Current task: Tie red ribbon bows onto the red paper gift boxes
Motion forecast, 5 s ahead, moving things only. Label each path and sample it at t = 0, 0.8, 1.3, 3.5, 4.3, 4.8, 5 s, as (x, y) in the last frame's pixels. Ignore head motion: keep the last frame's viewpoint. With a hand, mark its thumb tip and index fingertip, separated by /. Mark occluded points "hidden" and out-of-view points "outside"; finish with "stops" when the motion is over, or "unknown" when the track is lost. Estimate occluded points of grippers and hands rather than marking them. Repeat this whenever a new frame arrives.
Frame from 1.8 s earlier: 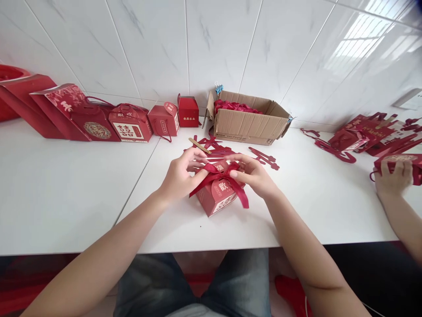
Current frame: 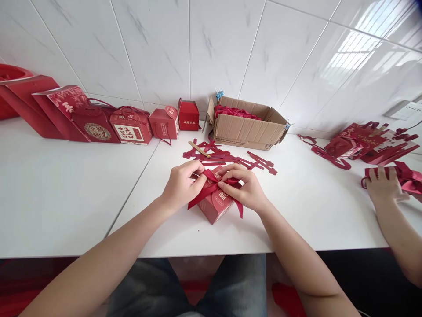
red gift box with ribbon bow: (215, 197) (215, 198) (215, 197) (290, 157) stops
plain red tapered paper gift bag: hidden hidden hidden (137, 131) (207, 185) (206, 181) (209, 180)
left hand: (201, 174)/(202, 179) (203, 174)/(202, 180) (202, 174)/(203, 181) (131, 120)/(121, 115) (200, 193)/(205, 181) (197, 181)/(201, 177) (197, 182)/(200, 181)
right hand: (220, 184)/(220, 187) (221, 185)/(221, 187) (219, 185)/(220, 188) (247, 156)/(271, 140) (220, 195)/(223, 182) (222, 185)/(221, 179) (226, 135)/(216, 153)

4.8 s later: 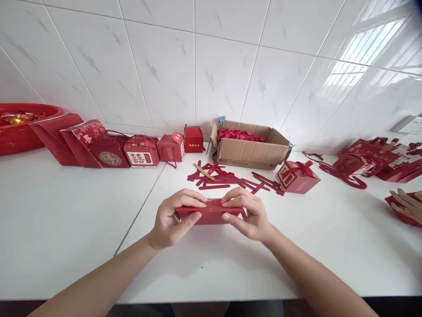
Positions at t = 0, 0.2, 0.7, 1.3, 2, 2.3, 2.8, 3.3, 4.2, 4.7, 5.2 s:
gold handle strap: (204, 172) (204, 172) (202, 174) (240, 284) (197, 245) (193, 250) (194, 249) (195, 255) (199, 254) (201, 265) (201, 264)
left hand: (201, 212)/(205, 208) (201, 214)/(205, 213) (202, 213)/(206, 212) (203, 202)/(204, 198) (210, 217)/(213, 209) (210, 219)/(214, 212) (209, 221)/(214, 213) (201, 226)/(215, 215) (205, 234)/(217, 223) (215, 237)/(223, 231) (216, 234)/(218, 231)
right hand: (226, 216)/(226, 209) (230, 161)/(220, 176) (214, 173)/(211, 173) (243, 223)/(243, 229) (223, 212)/(221, 219) (224, 216)/(224, 222) (222, 218)/(223, 221) (226, 218)/(225, 223) (231, 226)/(223, 232) (234, 238)/(224, 248) (231, 238)/(221, 250)

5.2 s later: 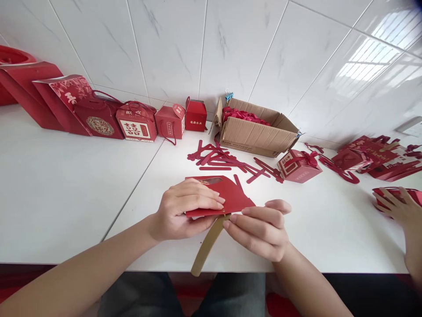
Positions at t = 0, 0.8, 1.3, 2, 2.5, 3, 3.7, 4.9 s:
plain red tapered paper gift bag: (220, 195) (220, 194) (221, 194) (222, 204) (222, 197) (224, 196) (227, 193) (229, 194)
gold handle strap: (208, 243) (208, 224) (207, 224) (213, 207) (212, 180) (193, 227) (186, 245) (188, 238)
left hand: (222, 215)/(226, 212) (214, 211)/(228, 206) (213, 213)/(228, 209) (212, 214)/(216, 206) (239, 160)/(234, 116) (244, 173)/(229, 197) (223, 208)/(217, 217) (223, 193)/(218, 196)
right hand: (238, 220)/(226, 230) (237, 218)/(226, 223) (237, 216)/(226, 220) (233, 208)/(234, 207) (230, 212)/(230, 205) (227, 213)/(226, 211) (219, 215)/(215, 216) (223, 212)/(221, 214)

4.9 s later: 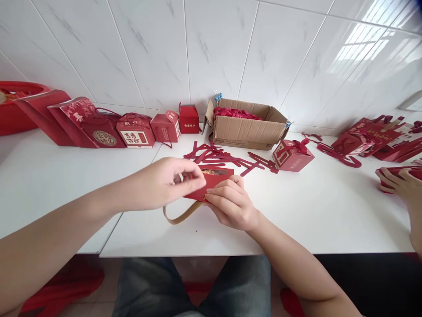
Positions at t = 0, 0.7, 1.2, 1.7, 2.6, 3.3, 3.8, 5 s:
gold handle strap: (173, 221) (184, 201) (194, 168) (198, 175) (201, 186) (201, 183) (203, 186) (201, 193)
left hand: (201, 181)/(199, 185) (150, 223)/(160, 240) (183, 156)/(199, 156) (216, 173)/(216, 171) (203, 181)/(217, 180) (210, 181)/(215, 176) (208, 183)/(217, 179) (202, 187)/(212, 185)
right hand: (207, 199)/(205, 202) (221, 178)/(222, 180) (218, 184)/(218, 185) (217, 186)/(217, 187) (216, 185)/(216, 185) (215, 185)/(217, 185) (215, 185)/(217, 179) (214, 185)/(215, 184)

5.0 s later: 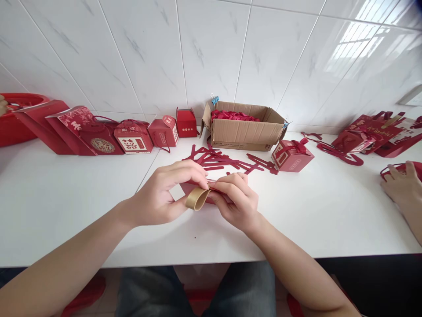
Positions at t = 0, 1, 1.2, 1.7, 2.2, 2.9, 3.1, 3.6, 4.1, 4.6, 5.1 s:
plain red tapered paper gift bag: (208, 193) (182, 241) (191, 263) (225, 274) (223, 275) (210, 274) (205, 274) (190, 270) (204, 218) (200, 189) (200, 181)
gold handle strap: (196, 200) (243, 193) (259, 189) (269, 208) (260, 202) (250, 201) (247, 200) (241, 206) (216, 188) (203, 205) (199, 206)
left hand: (197, 193)/(207, 192) (209, 200)/(218, 204) (223, 204)/(229, 206) (228, 222)/(236, 225) (222, 227)/(232, 230) (221, 223)/(226, 224) (217, 221)/(222, 222) (215, 221)/(222, 229) (194, 202)/(211, 206) (206, 193)/(210, 192) (200, 192)/(203, 195)
right hand: (210, 191)/(211, 190) (221, 206)/(222, 202) (234, 211)/(233, 205) (247, 228)/(230, 214) (247, 224)/(236, 211) (237, 229)/(240, 214) (233, 227)/(237, 213) (228, 229)/(233, 216) (214, 202)/(215, 186) (219, 188)/(210, 196) (207, 193)/(201, 189)

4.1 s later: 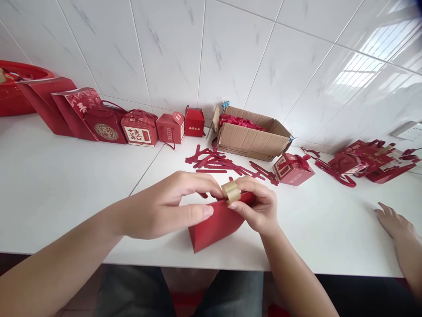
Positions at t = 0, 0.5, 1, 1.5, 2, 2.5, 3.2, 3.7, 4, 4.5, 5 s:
plain red tapered paper gift bag: (217, 221) (213, 190) (213, 183) (215, 182) (219, 182) (212, 181) (212, 184) (223, 195) (232, 197) (268, 177) (301, 171)
gold handle strap: (231, 192) (218, 207) (208, 206) (206, 208) (202, 207) (205, 196) (209, 201) (238, 188) (258, 180) (306, 152) (327, 149)
left hand: (212, 204)/(228, 210) (218, 195)/(224, 195) (211, 193)/(215, 197) (212, 196)/(221, 196) (213, 195)/(217, 198) (213, 193)/(211, 186) (211, 196)/(213, 190) (226, 188)/(229, 189) (237, 178)/(240, 180) (210, 160)/(208, 152) (180, 169)/(180, 164)
right hand: (228, 206)/(232, 190) (232, 192)/(224, 200) (218, 195)/(214, 191) (222, 196)/(217, 203) (221, 197)/(217, 205) (217, 197)/(218, 191) (219, 195)/(219, 195) (228, 191)/(231, 194) (231, 182)/(235, 182) (284, 161)/(290, 166) (305, 166)/(329, 163)

